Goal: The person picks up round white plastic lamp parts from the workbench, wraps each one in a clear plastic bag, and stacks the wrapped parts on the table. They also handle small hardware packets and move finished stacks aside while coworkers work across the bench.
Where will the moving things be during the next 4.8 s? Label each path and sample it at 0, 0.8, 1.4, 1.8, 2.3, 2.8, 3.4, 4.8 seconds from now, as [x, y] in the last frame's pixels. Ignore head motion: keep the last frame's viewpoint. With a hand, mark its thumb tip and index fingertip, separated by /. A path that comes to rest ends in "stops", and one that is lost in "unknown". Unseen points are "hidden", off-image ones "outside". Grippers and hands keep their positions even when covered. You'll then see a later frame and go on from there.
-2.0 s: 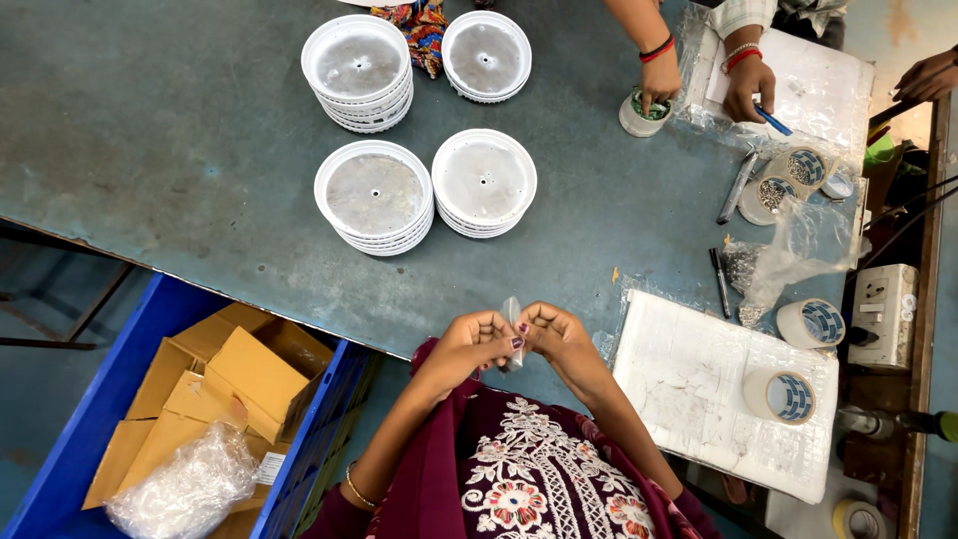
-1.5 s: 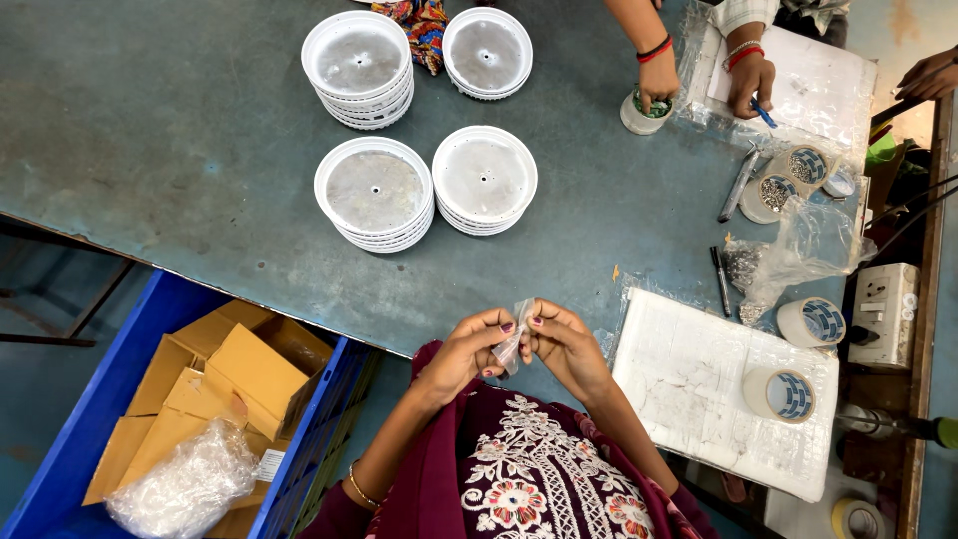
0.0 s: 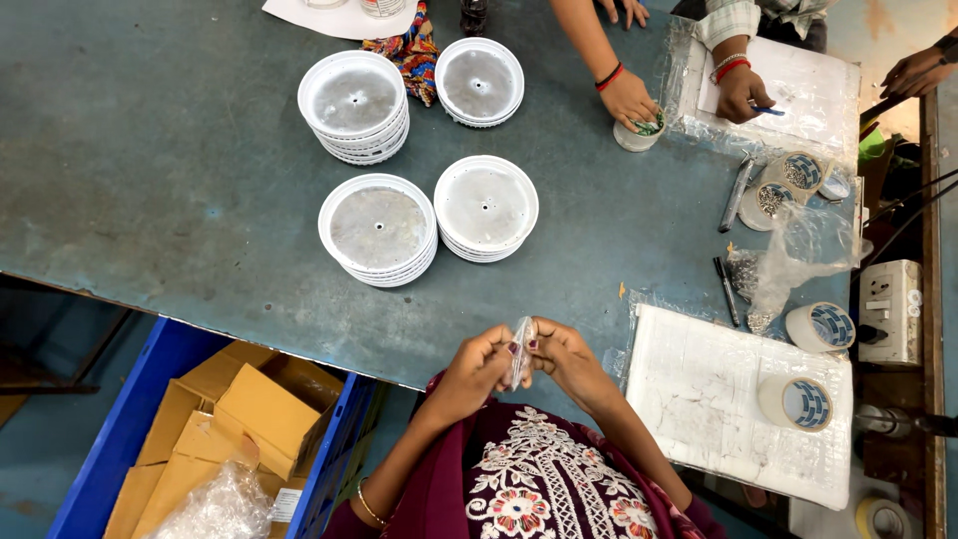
small clear bag of black parts: [521, 352] [512, 323] [544, 335] [572, 320] [597, 314] [601, 316] [604, 302] [600, 299]
round white ribbed lamp housing: [352, 96] [352, 96] [352, 96] [352, 96] [352, 96] [352, 96] [352, 96] [342, 75]
left hand: [512, 347]/[512, 359] [524, 343]/[514, 336] [516, 325]/[532, 325] [559, 303]/[563, 303] [592, 299]/[587, 294] [602, 307]/[601, 299] [589, 286]/[585, 272] [310, 23]/[311, 45]
right hand: [534, 340]/[518, 348] [541, 359]/[527, 355] [561, 348]/[545, 322] [582, 331]/[572, 315] [589, 323]/[588, 315] [597, 326]/[594, 309] [601, 310]/[600, 303] [651, 313]/[652, 302]

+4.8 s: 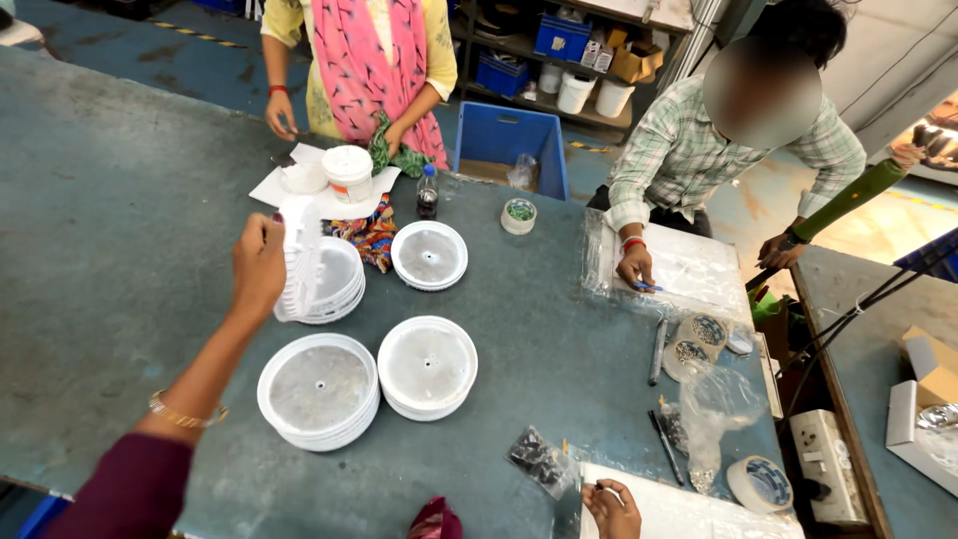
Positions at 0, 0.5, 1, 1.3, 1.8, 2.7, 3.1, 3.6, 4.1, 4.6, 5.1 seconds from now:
round white ribbed lamp housing: [299, 259] [456, 501] [470, 513] [459, 516] [463, 515] [452, 516] [454, 511] [456, 509] [453, 502] [458, 499] [451, 492]
left hand: [277, 221]/[276, 236] [422, 448]/[443, 448] [430, 461]/[450, 478] [414, 469]/[440, 472] [443, 463]/[452, 461] [423, 464]/[433, 465] [431, 453]/[440, 456] [434, 450]/[445, 453] [437, 439]/[449, 443] [453, 433]/[460, 441] [445, 422]/[453, 426]
right hand: [598, 476]/[598, 464] [551, 503]/[543, 489] [506, 503]/[500, 494] [504, 505]/[498, 496] [487, 504]/[483, 498] [467, 506]/[464, 503] [473, 505]/[469, 500] [471, 506]/[470, 502] [470, 507]/[464, 497] [477, 512]/[469, 503] [464, 491]/[466, 485]

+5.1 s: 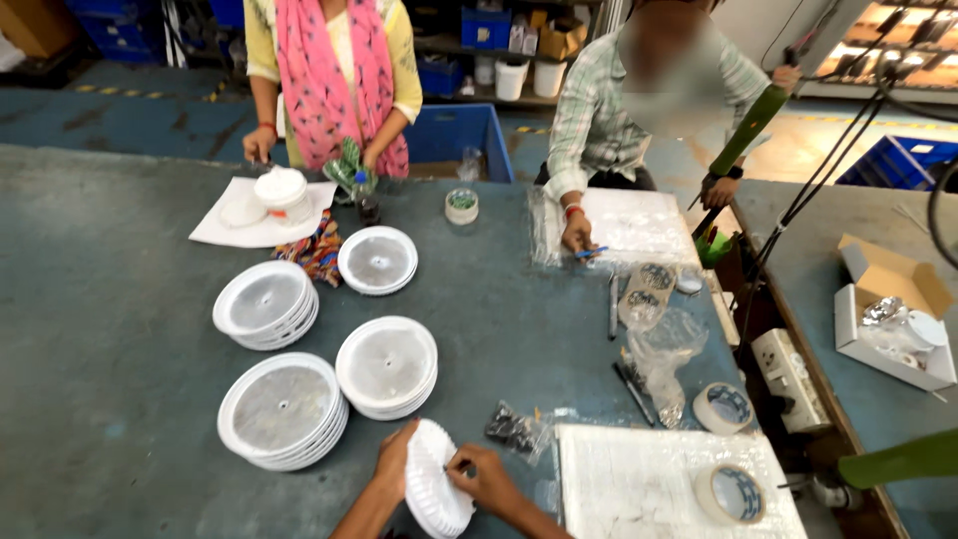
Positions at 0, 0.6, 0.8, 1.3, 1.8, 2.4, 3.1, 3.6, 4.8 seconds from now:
round white ribbed lamp housing: [437, 478] [442, 476] [448, 469] [447, 473] [445, 474] [438, 484] [436, 473] [429, 467] [408, 514]
left hand: [419, 412]/[428, 415] [419, 412]/[427, 416] [424, 405]/[432, 411] [413, 412]/[419, 421] [407, 417]/[415, 426] [396, 431]/[405, 437] [403, 409]/[410, 419] [442, 474]/[435, 454] [390, 500]/[390, 494]
right hand: [449, 473]/[451, 467] [456, 467]/[458, 462] [463, 461]/[460, 458] [460, 456]/[457, 455] [455, 464]/[460, 458] [445, 479]/[442, 476] [450, 468]/[441, 462] [442, 461]/[439, 451] [442, 516]/[418, 495]

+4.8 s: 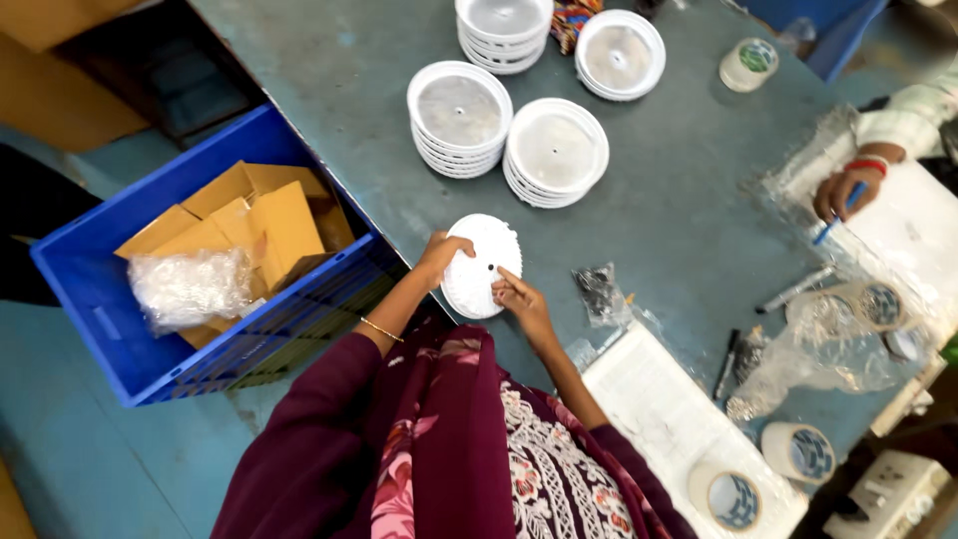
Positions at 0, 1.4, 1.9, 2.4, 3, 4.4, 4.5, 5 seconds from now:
small clear bag of black parts: [602, 293] [602, 293] [602, 293] [602, 293] [602, 293] [583, 271] [585, 272] [595, 283]
round white ribbed lamp housing: [481, 266] [385, 14] outside stops
round white ribbed lamp housing: [503, 10] [503, 10] [503, 10] outside [480, 53] [492, 248] [492, 248] [507, 254]
left hand: [475, 249]/[478, 246] [412, 56]/[429, 20] [506, 33]/[509, 8] [514, 41]/[520, 24] [495, 3]/[470, 2] [493, 219]/[482, 232] [496, 219]/[481, 232] [516, 233]/[501, 244]
right hand: [499, 292]/[495, 265] [514, 250]/[515, 251] [516, 255]/[512, 258] [515, 242]/[511, 245] [558, 338]/[557, 332] [567, 303]/[576, 297] [571, 308]/[579, 302] [596, 334]/[604, 329]

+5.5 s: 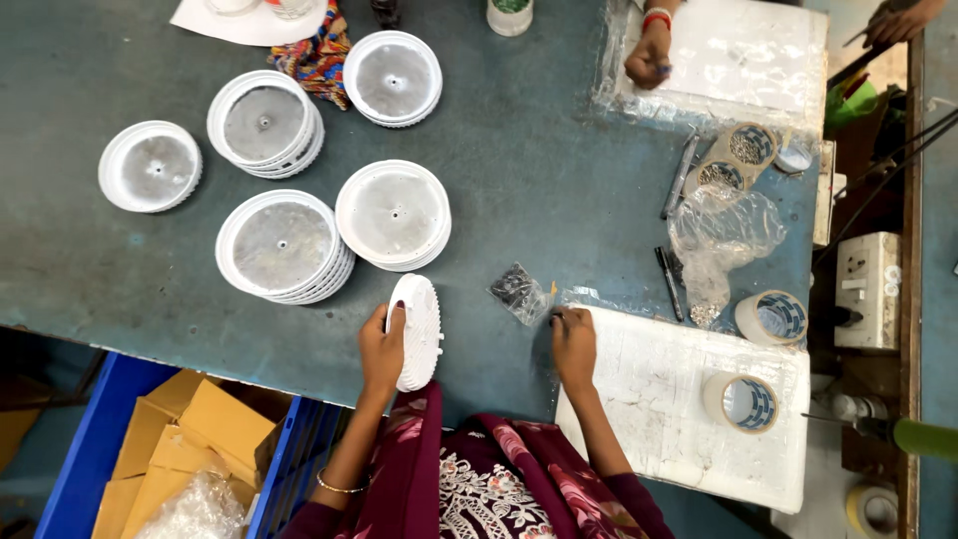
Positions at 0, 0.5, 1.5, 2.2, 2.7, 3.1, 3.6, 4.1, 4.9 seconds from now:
round white ribbed lamp housing: [415, 332] [436, 330] [436, 335] [435, 341] [440, 315] [437, 311] [437, 312] [433, 308] [267, 356]
left hand: [402, 308]/[407, 314] [408, 303]/[414, 323] [402, 312]/[410, 329] [402, 324]/[422, 330] [413, 272]/[427, 285] [417, 263]/[430, 279] [414, 263]/[429, 274] [408, 252]/[424, 267] [252, 371]/[250, 360]
right hand: [557, 318]/[558, 307] [530, 318]/[528, 310] [453, 333]/[452, 329] [455, 348]/[452, 341] [460, 316]/[455, 309] [454, 315]/[452, 307] [451, 316]/[454, 311] [448, 316]/[442, 308] [469, 341]/[461, 332]

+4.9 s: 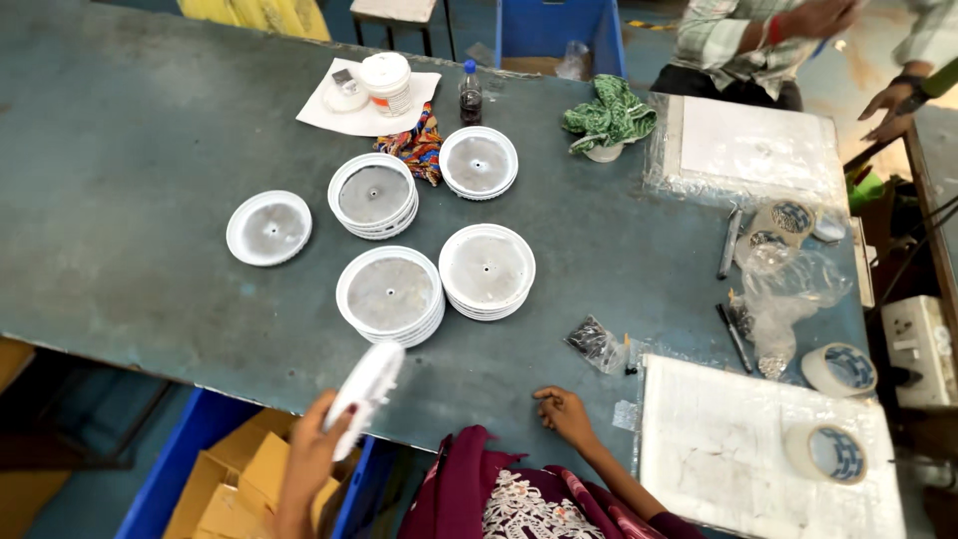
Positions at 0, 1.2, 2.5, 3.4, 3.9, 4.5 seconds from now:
round white ribbed lamp housing: [364, 398] [266, 225] stops
round white ribbed lamp housing: [371, 192] [371, 192] [356, 181] [539, 401] [535, 407] [533, 413]
left hand: [351, 412]/[348, 403] [307, 235]/[301, 218] [359, 132]/[357, 145] [512, 354]/[526, 363] [496, 361]/[513, 363] [492, 371]/[510, 373]
right hand: [539, 397]/[530, 388] [569, 392]/[567, 391] [630, 395]/[635, 386] [591, 402]/[592, 390] [562, 391]/[556, 385] [560, 400]/[562, 377]

